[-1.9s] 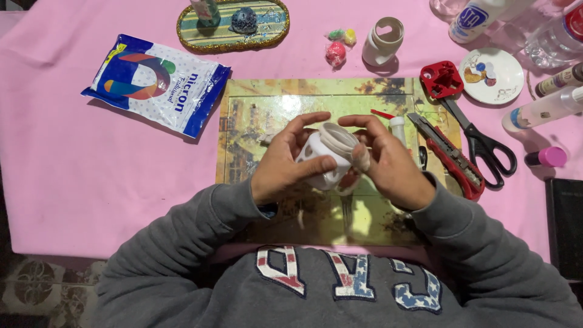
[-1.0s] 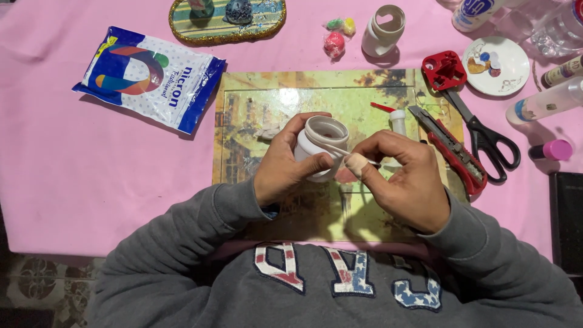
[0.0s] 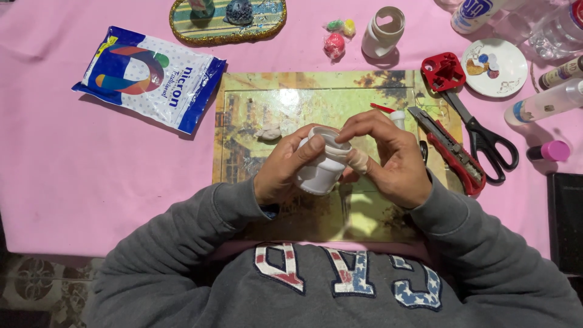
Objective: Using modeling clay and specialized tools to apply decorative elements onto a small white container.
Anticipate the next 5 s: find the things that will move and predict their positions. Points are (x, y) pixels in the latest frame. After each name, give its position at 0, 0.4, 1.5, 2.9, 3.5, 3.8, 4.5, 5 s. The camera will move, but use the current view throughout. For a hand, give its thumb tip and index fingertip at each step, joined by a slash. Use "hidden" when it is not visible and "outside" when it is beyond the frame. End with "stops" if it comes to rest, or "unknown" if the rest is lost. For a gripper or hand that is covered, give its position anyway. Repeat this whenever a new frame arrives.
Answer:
small white jar with cut-out holes: (322, 162) (323, 161) (317, 151) (324, 150) (333, 139) (339, 133) (340, 153) (334, 150)
thin strip of white modeling clay: (335, 154) (333, 152) (331, 153) (335, 140) (345, 115) (344, 109) (342, 128) (337, 133)
left hand: (322, 137)/(338, 135) (330, 151)/(339, 129) (312, 124)/(322, 115) (311, 116)/(334, 120) (326, 102)/(337, 96) (327, 101)/(343, 91) (329, 128)/(338, 117) (351, 181)/(328, 142)
right hand: (342, 152)/(340, 137) (341, 156)/(342, 152) (342, 149)/(337, 174) (345, 136)/(347, 122) (345, 123)/(354, 122) (350, 113)/(355, 117) (348, 132)/(350, 136) (337, 144)/(334, 129)

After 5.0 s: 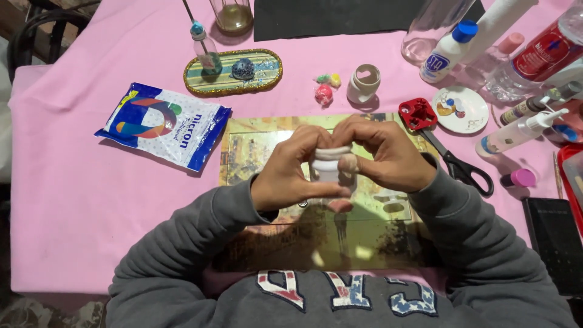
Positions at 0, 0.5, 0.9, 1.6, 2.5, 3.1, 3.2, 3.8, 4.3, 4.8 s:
small white jar with cut-out holes: (332, 169) (322, 150) (323, 150) (326, 157) (313, 176) (311, 173) (311, 173) (311, 176) stops
left hand: (348, 193)/(327, 162) (345, 172)/(317, 146) (346, 171)/(318, 147) (348, 180)/(321, 153) (321, 155)/(303, 156) (317, 160)/(297, 151) (317, 161)/(297, 152) (319, 164)/(299, 155) (313, 158)/(302, 155) (301, 134)/(332, 141)
right hand: (334, 163)/(331, 152) (348, 146)/(345, 132) (345, 159)/(351, 151) (350, 146)/(356, 141) (343, 164)/(345, 147) (340, 178)/(347, 166) (342, 177)/(349, 166) (340, 161)/(351, 153) (335, 168)/(341, 136) (336, 168)/(334, 162)

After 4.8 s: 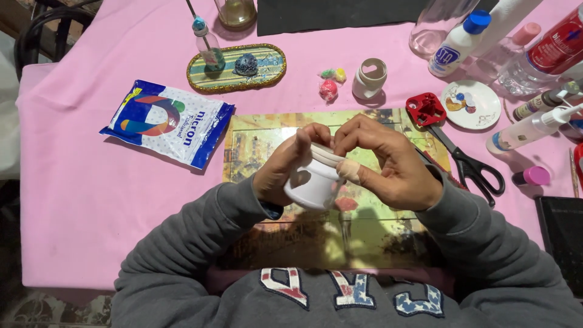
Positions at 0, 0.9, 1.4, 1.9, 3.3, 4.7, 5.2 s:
small white jar with cut-out holes: (314, 179) (317, 165) (315, 163) (311, 162) (312, 148) (313, 151) (306, 156)
thin strip of white modeling clay: (326, 158) (332, 155) (330, 155) (334, 158) (328, 156) (337, 166) (334, 171)
red utility knife: hidden hidden hidden hidden (433, 171) (429, 159) (366, 192)
left hand: (302, 131)/(334, 139) (324, 145)/(332, 128) (322, 145)/(334, 126) (325, 137)/(331, 135) (315, 147)/(323, 127) (327, 176)/(309, 128) (325, 190)/(304, 129)
right hand: (336, 166)/(335, 160) (341, 166)/(347, 152) (344, 161)/(345, 152) (355, 178)/(358, 166) (445, 146)/(455, 131) (430, 169)/(435, 140) (380, 215)/(367, 186)

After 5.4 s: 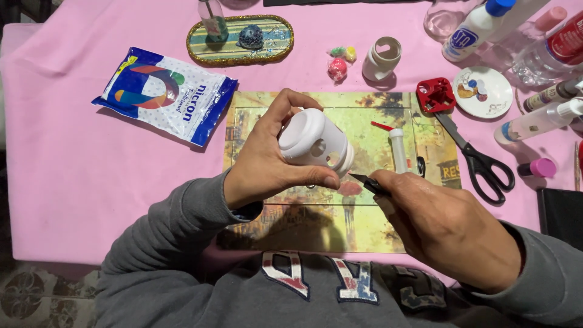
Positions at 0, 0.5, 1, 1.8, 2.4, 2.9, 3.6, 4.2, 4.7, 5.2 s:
small white jar with cut-out holes: (315, 143) (316, 145) (315, 145) (314, 139) (312, 136) (312, 128) (310, 131) (318, 148) (314, 141) (336, 161)
thin strip of white modeling clay: (345, 161) (347, 162) (345, 162) (343, 155) (338, 137) (337, 128) (333, 129) (339, 148) (331, 137) (347, 150)
red utility knife: (372, 184) (368, 181) (365, 179) (392, 150) (399, 163) (408, 178) stops
left hand: (336, 182)/(315, 115) (338, 184)/(317, 116) (339, 181)/(316, 117) (333, 170)/(309, 110) (330, 167)/(314, 104) (336, 158)/(314, 106) (335, 148)/(313, 102) (337, 158)/(328, 125) (321, 144)/(313, 118) (350, 211)/(332, 154)
right hand: (386, 210)/(372, 178) (378, 206)/(371, 170) (379, 200)/(366, 170) (396, 167)/(394, 146) (351, 176)/(356, 168) (333, 171)/(338, 191) (325, 172)/(343, 180) (314, 161)/(321, 155) (322, 190)/(330, 111) (361, 185)/(337, 133)

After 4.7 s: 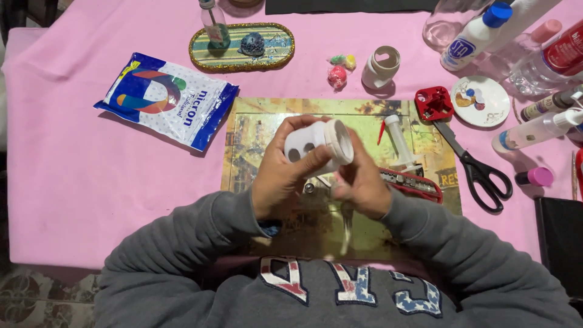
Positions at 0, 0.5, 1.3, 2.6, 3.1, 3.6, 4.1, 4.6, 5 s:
small white jar with cut-out holes: (318, 147) (339, 166) (342, 178) (341, 182) (339, 183) (339, 184) (343, 191) stops
thin strip of white modeling clay: (334, 143) (349, 156) (349, 166) (348, 171) (347, 170) stops
left hand: (325, 150)/(316, 124) (353, 215)/(336, 159) (354, 230)/(347, 171) (355, 233)/(344, 176) (357, 232)/(339, 173) (359, 237)/(342, 176) (337, 168)/(347, 155) (341, 171)/(336, 161) (329, 164)/(333, 161)
right hand: (325, 195)/(333, 117) (364, 190)/(340, 139) (374, 198)/(329, 150) (379, 203)/(328, 151) (375, 199)/(328, 156) (377, 197)/(328, 157) (377, 174)/(326, 172) (366, 170)/(324, 173) (368, 171)/(317, 169)

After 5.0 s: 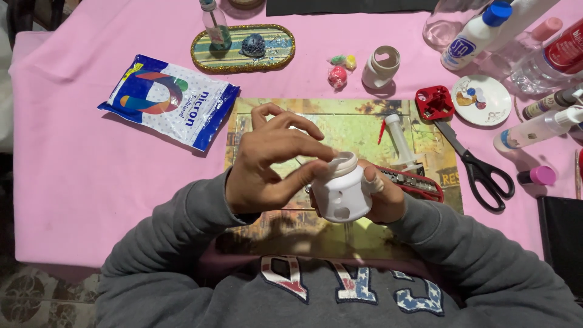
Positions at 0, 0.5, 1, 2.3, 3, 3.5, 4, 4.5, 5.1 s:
left hand: (328, 164)/(332, 161) (338, 176)/(333, 165) (333, 166)/(328, 167) (314, 224)/(337, 171) (310, 209)/(338, 171) (310, 205)/(340, 175) (332, 170)/(333, 167) (333, 171)/(330, 178) (332, 162)/(327, 174)
right hand: (368, 171)/(317, 170) (363, 167)/(319, 163) (360, 171)/(320, 171) (379, 169)/(325, 164) (379, 170)/(329, 165) (374, 172)/(327, 165) (373, 176)/(320, 174) (373, 176)/(321, 179) (365, 170)/(324, 173)

